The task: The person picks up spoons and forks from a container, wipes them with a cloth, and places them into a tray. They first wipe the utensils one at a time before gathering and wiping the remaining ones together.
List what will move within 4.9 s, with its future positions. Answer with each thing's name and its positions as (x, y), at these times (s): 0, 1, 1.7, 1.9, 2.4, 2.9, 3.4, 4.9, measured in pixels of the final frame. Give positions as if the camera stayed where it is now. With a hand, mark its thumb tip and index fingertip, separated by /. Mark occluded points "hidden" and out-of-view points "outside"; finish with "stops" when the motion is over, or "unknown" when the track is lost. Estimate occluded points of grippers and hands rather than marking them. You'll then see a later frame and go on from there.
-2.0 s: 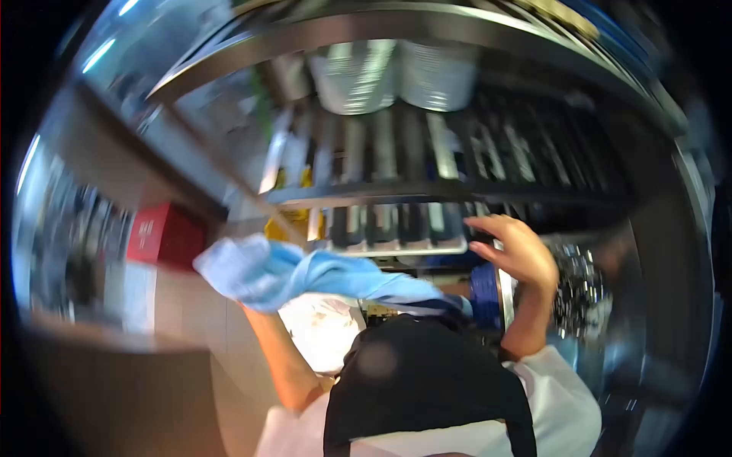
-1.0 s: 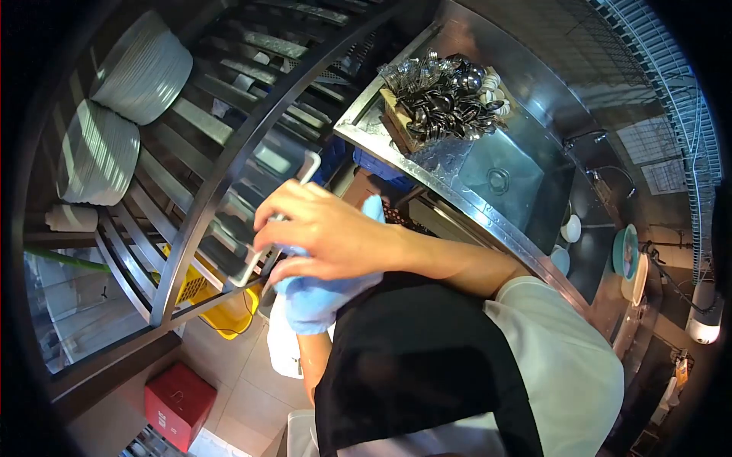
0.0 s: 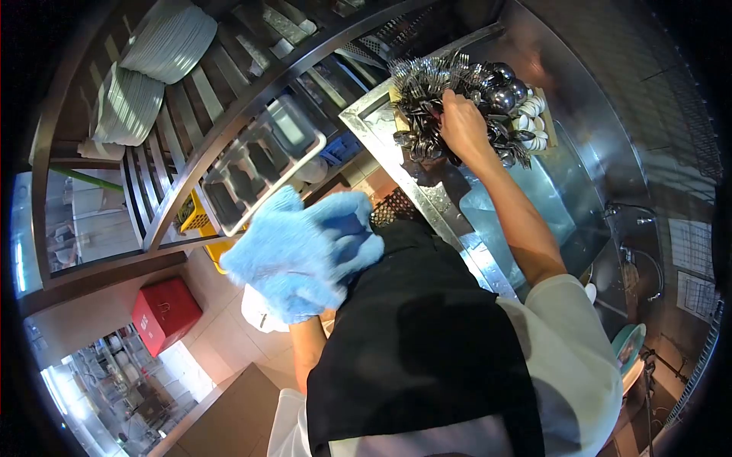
light blue cloth: (297, 251) (351, 251) (318, 263) (319, 258) (342, 244) (343, 244) (333, 244) (343, 231)
large bunch of metal spoons: hidden (362, 220) (310, 227) (335, 247) (348, 214) (361, 208) (342, 223) (365, 224)
left hand: (280, 236)/(283, 222) (359, 215)/(354, 200) (337, 241)/(330, 233) (343, 221)/(336, 218) (362, 216)/(354, 202) (372, 226)/(372, 214) (353, 220)/(352, 202) (343, 190)/(359, 178)
right hand: (450, 115)/(454, 106) (368, 216)/(356, 202) (460, 101)/(449, 88) (506, 102)/(496, 85) (347, 195)/(345, 183) (363, 196)/(372, 182) (451, 96)/(431, 97) (483, 121)/(456, 103)

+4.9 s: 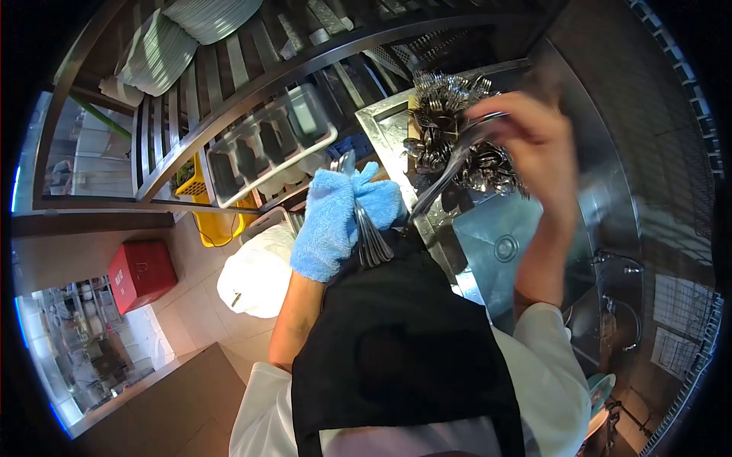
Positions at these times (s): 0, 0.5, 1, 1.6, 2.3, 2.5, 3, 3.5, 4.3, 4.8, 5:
light blue cloth: (337, 217) (319, 239) (311, 245) (338, 248) (370, 244) (369, 232) (342, 221) (350, 237) (307, 216) (333, 233) (333, 237)
large bunch of metal spoons: (360, 215) (319, 245) (322, 236) (364, 219) (406, 194) (398, 184) (383, 172) (345, 187) (294, 170) (347, 194) (344, 201)
small bunch of metal spoons: hidden hidden hidden (350, 261) (392, 260) (417, 241) (419, 231) (379, 221) (421, 233) (383, 227) (387, 232)
left hand: (347, 177)/(364, 170) (296, 208)/(306, 208) (322, 206)/(324, 209) (360, 222)/(363, 216) (394, 249)/(405, 242) (405, 227)/(414, 214) (359, 232)/(365, 211) (388, 218)/(392, 203) (336, 195)/(343, 179) (361, 198)/(358, 192) (357, 203)/(358, 198)
right hand: (493, 134)/(472, 112) (431, 134)/(441, 120) (444, 126)/(446, 122) (379, 207)/(368, 212) (424, 228)/(419, 223) (455, 212)/(447, 203) (446, 190)/(433, 180) (414, 208)/(407, 198) (452, 200)/(450, 186) (394, 185)/(392, 176) (399, 191)/(398, 181)

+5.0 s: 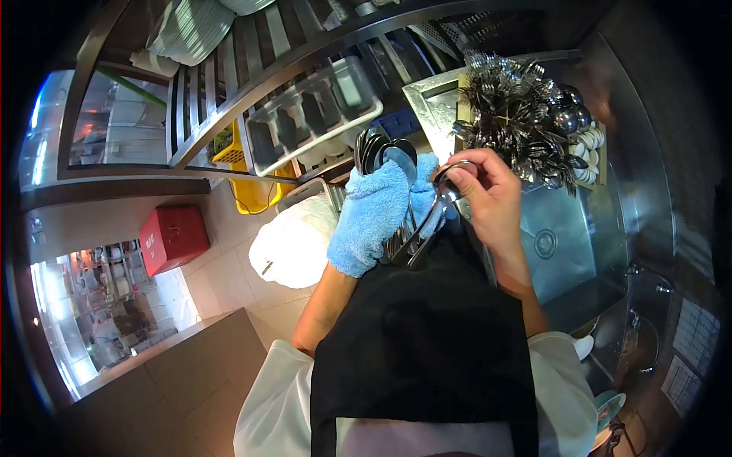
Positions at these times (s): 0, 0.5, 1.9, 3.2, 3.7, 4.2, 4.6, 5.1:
light blue cloth: (374, 214) (393, 230) (376, 247) (350, 227) (322, 181) (270, 216) (236, 161) (238, 174)
large bunch of metal spoons: (389, 177) (372, 195) (377, 195) (343, 219) (244, 284) (222, 279) (191, 226) (180, 185)
left hand: (402, 181)/(403, 175) (400, 218)/(410, 211) (388, 253)/(404, 237) (337, 210)/(365, 194) (218, 284)/(231, 254) (200, 290)/(207, 259) (207, 209)/(199, 206) (176, 178)/(186, 162)
right hand: (448, 172)/(448, 161) (450, 198)/(429, 143) (517, 137)/(517, 134) (415, 217)/(404, 185) (435, 119)/(394, 117) (349, 130)/(327, 136) (301, 101)/(273, 112) (350, 123)/(333, 127)

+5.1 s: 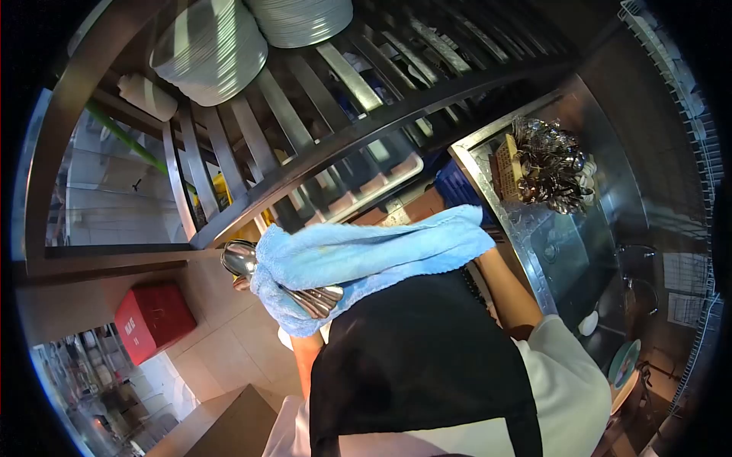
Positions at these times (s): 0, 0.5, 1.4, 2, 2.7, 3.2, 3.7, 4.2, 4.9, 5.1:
light blue cloth: (360, 254) (367, 237) (383, 237) (349, 276) (361, 262) (350, 278) (348, 283) (346, 281) (342, 282) (340, 288)
large bunch of metal spoons: (274, 278) (297, 267) (349, 218) (334, 254) (314, 265) (328, 263) (327, 267) (325, 266) (319, 264) (317, 266)
left hand: (272, 270)/(271, 243) (326, 277)/(314, 262) (393, 233)/(381, 228) (352, 272)/(351, 263) (345, 285)/(344, 276) (354, 280)/(354, 271) (355, 278)/(351, 268) (350, 278)/(346, 267) (346, 279)/(342, 265) (344, 279)/(340, 264)
right hand: (465, 191)/(434, 192) (427, 176)/(408, 178) (430, 163)/(430, 172) (343, 214)/(342, 223) (402, 196)/(389, 197) (350, 227)/(343, 230) (337, 241)/(333, 246) (336, 241)/(328, 240) (332, 236)/(325, 245) (336, 247)/(329, 256)

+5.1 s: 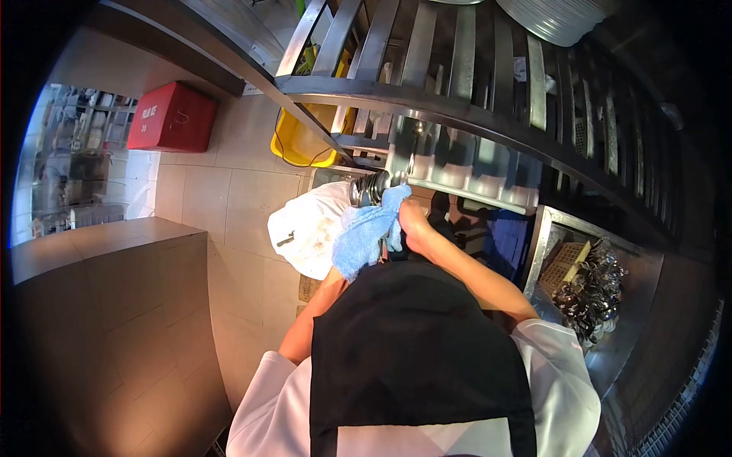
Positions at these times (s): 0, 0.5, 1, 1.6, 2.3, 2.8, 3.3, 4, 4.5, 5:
light blue cloth: (369, 231) (375, 225) (382, 225) (375, 231) (385, 228) (378, 231) (380, 228) stops
right hand: (396, 194)/(383, 196) (397, 185)/(388, 181) (411, 183)/(402, 171) (401, 185)/(390, 185) (410, 183)/(399, 183) (402, 179)/(392, 182) (413, 188)/(404, 185) (413, 181)/(403, 176) (411, 171)/(402, 169) (407, 174)/(399, 170)

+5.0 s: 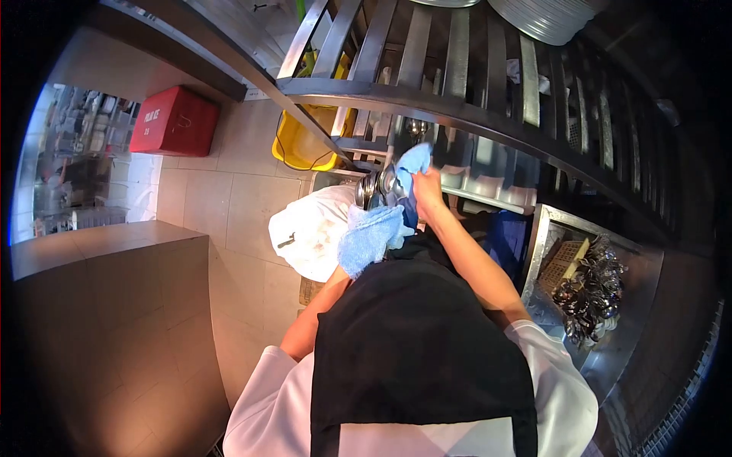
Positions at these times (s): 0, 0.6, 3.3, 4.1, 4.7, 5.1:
light blue cloth: (382, 225) (380, 228) (396, 214) (398, 216) (399, 215) (391, 210)
right hand: (406, 174)/(398, 170) (402, 181)/(395, 180) (398, 170)/(400, 167) (397, 190)/(393, 178) (410, 178)/(416, 173) (407, 160)/(403, 168)

